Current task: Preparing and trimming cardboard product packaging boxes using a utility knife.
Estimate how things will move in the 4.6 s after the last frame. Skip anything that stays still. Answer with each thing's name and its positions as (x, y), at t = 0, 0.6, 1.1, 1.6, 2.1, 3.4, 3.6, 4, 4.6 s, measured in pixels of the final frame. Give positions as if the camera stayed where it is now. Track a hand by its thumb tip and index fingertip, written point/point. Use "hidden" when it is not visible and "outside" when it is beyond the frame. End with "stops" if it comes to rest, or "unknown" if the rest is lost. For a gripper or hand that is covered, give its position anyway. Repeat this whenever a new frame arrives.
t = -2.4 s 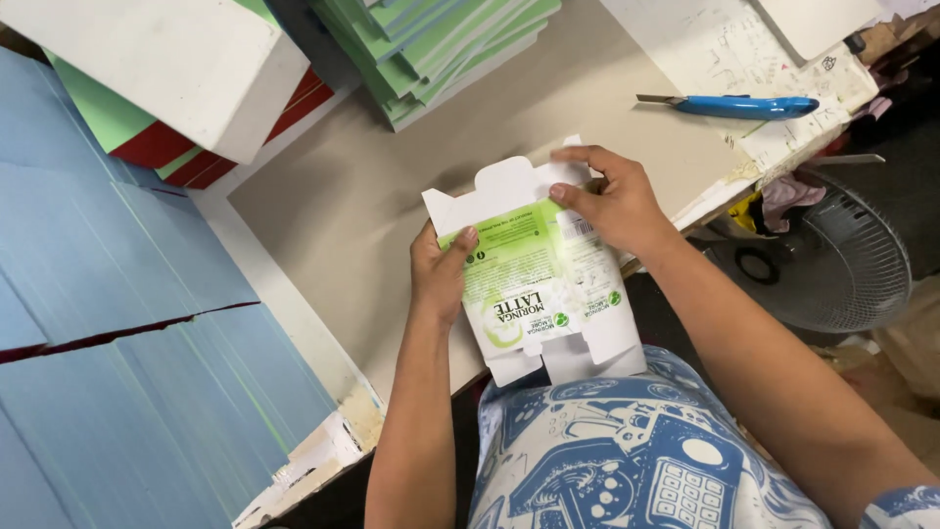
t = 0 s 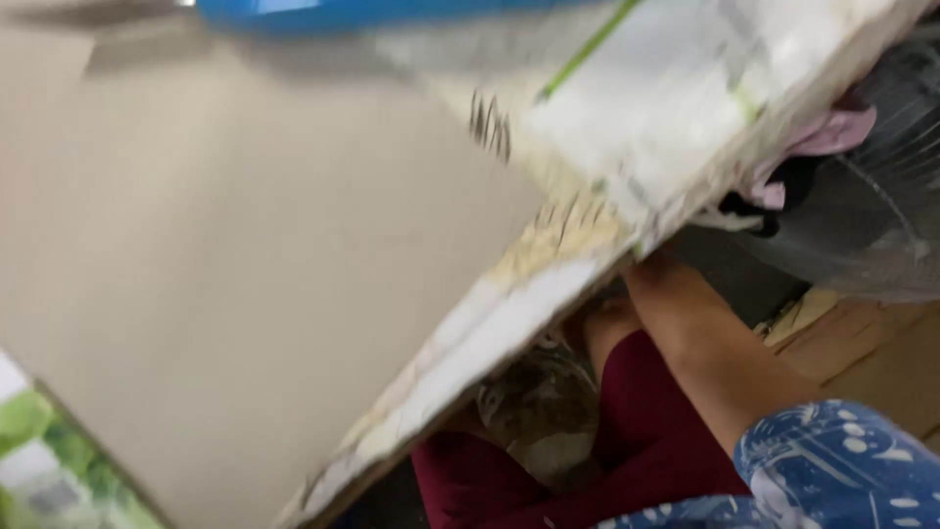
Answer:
green and white Moringa Latte carton: (51, 470) outside outside outside outside hidden hidden hidden hidden
left hand: (95, 513)/(16, 426) outside outside outside outside unknown
right hand: (576, 203)/(578, 186) outside unknown

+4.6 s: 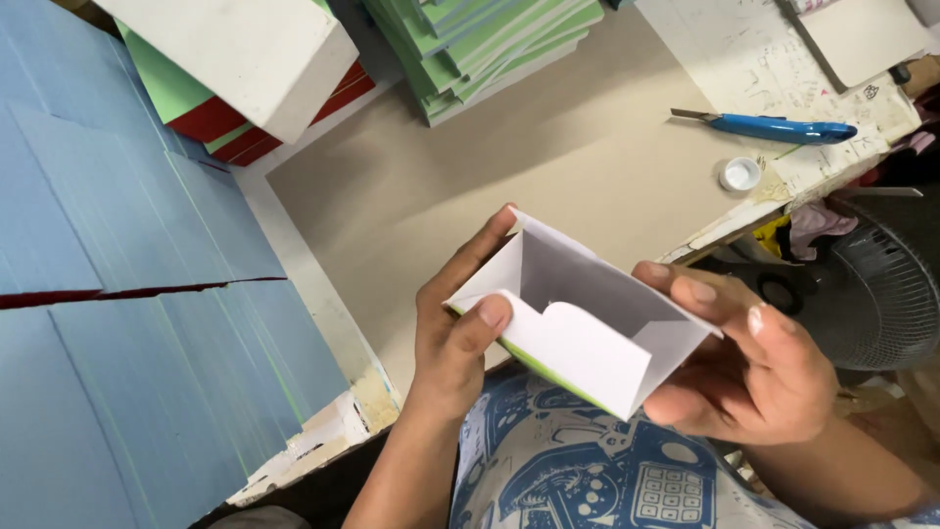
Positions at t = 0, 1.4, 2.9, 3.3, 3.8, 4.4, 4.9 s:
green and white Moringa Latte carton: (580, 316) (651, 445) (670, 360) (645, 362) (660, 345) (653, 319) (649, 319)
left hand: (506, 306)/(506, 222) outside/(596, 458) (617, 431)/(599, 395) (623, 406)/(611, 357) (599, 309)/(581, 299) (548, 274)/(548, 275) (564, 267)/(544, 246)
right hand: (661, 405)/(759, 322) (750, 466)/(743, 410) (783, 303)/(801, 303) (679, 293)/(741, 241) (629, 235)/(693, 141) (659, 142)/(739, 44) (674, 122)/(759, 14)

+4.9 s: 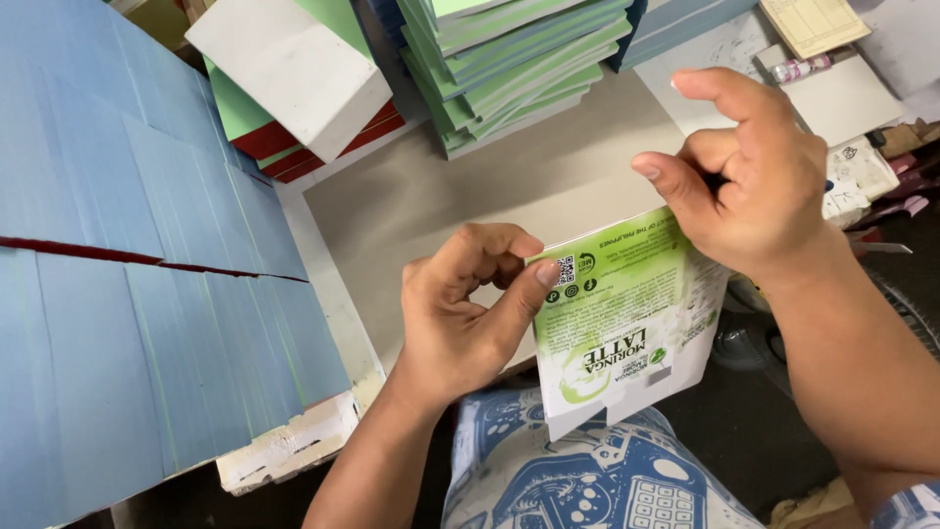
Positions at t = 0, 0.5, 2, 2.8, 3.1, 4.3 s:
green and white Moringa Latte carton: (624, 316) (624, 310) (589, 324) (611, 367) (618, 375) (612, 346)
left hand: (551, 269)/(534, 250) (527, 250)/(530, 237) (563, 304)/(543, 269) (579, 342)/(572, 330) (583, 359)/(582, 343) (593, 339)/(589, 322)
right hand: (644, 158)/(698, 76) (614, 159)/(654, 83) (591, 252)/(637, 171) (612, 340)/(632, 257) (614, 360)/(629, 290) (614, 333)/(619, 280)

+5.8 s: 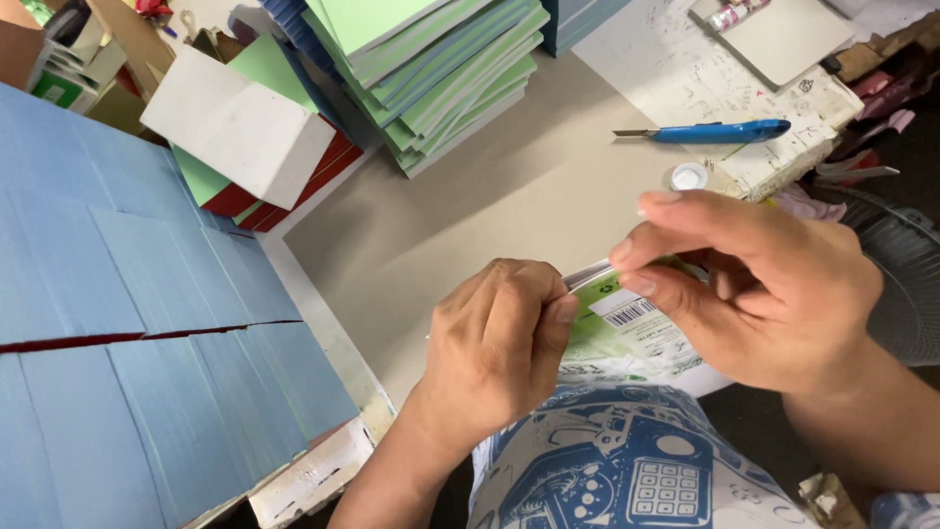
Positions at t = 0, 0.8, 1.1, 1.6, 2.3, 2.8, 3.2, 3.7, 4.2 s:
green and white Moringa Latte carton: (617, 331) (684, 303) (610, 287) (548, 248) (565, 245) (463, 254) (447, 298) (467, 363) (608, 419)
left hand: (572, 296)/(552, 294) (546, 251)/(551, 251) (482, 253)/(487, 254) (513, 321)/(522, 301) (522, 329)/(519, 300) (523, 294)/(527, 283) (500, 318)/(517, 296) (490, 318)/(549, 304) (619, 368)/(664, 370)
right hand: (631, 270)/(656, 198) (686, 151)/(664, 80) (832, 193)/(852, 165) (782, 251)/(815, 200) (676, 339)/(736, 231) (600, 294)/(643, 187) (574, 327)/(607, 223) (613, 417)/(668, 313) (837, 495)/outside

